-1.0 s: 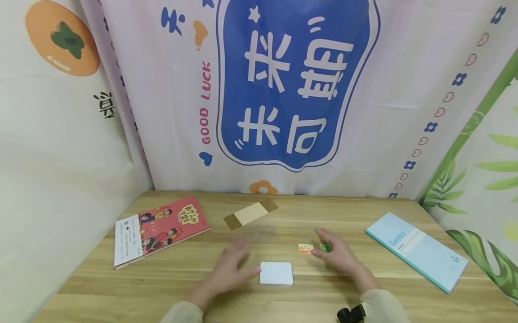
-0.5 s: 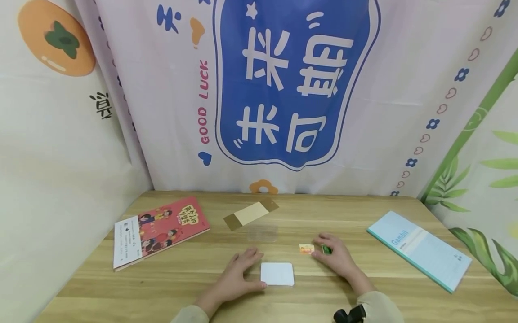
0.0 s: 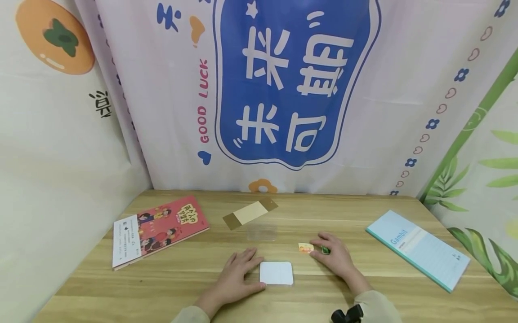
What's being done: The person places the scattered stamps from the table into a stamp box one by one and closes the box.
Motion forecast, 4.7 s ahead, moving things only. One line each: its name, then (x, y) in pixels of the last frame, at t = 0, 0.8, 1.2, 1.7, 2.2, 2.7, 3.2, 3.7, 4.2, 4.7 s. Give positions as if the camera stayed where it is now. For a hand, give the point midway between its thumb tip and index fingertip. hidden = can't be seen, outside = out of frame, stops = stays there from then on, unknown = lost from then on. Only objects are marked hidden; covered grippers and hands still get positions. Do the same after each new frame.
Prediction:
orange and yellow stamp: (306, 248) (306, 248) (306, 250) (307, 250) (307, 249) (307, 248) (307, 246) (307, 246) (305, 244) (288, 251)
right hand: (304, 246) (301, 247) (301, 248) (301, 249) (302, 249) (303, 248) (300, 246) (301, 244) (299, 241) (283, 250)

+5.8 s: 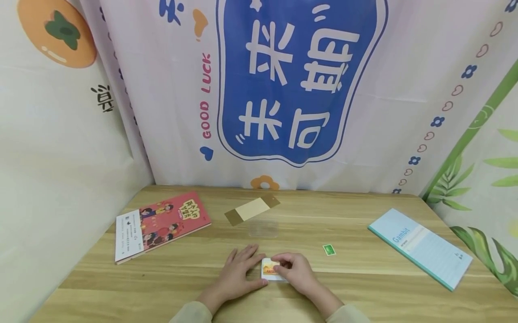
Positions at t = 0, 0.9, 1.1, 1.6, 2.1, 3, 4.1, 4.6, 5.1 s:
right hand: (265, 264) (264, 264) (264, 264) (264, 265) (264, 265) (270, 254) (324, 243) (321, 247) (321, 250)

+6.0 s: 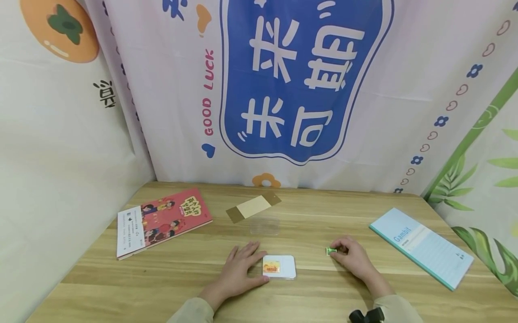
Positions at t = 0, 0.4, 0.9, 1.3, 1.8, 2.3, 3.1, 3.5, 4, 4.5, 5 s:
green stamp: (331, 250) (331, 249) (331, 250) (330, 252) (330, 250) (331, 251) (330, 250) (331, 249) (329, 249) (322, 249) (296, 258)
right hand: (323, 250) (321, 249) (323, 250) (323, 250) (320, 249) (319, 251) (320, 249) (320, 248) (321, 245) (314, 246) (287, 254)

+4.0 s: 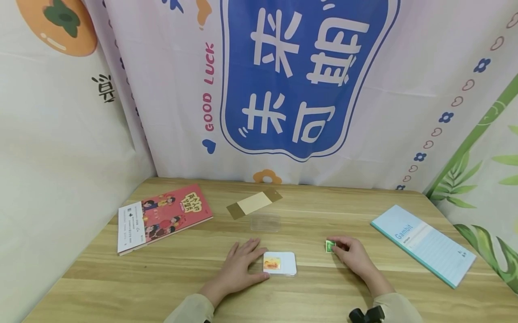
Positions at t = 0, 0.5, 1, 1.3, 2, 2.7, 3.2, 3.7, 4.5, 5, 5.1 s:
green stamp: (330, 246) (323, 246) (297, 256) (291, 260) stops
right hand: (322, 243) (315, 243) (287, 251) (282, 256) (280, 259) (282, 251) (281, 226) (274, 220) (269, 222) stops

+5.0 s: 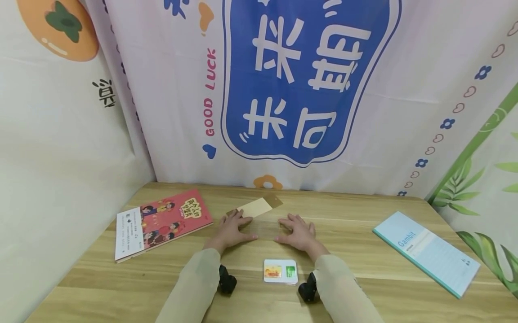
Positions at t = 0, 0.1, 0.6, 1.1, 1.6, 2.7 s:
clear plastic box lid: (266, 230) (266, 228) (268, 231) (277, 249) (281, 265) hidden
left hand: (248, 226) (248, 226) (250, 230) (257, 249) (260, 263) unknown
right hand: (270, 227) (270, 227) (275, 229) (286, 249) (288, 263) unknown

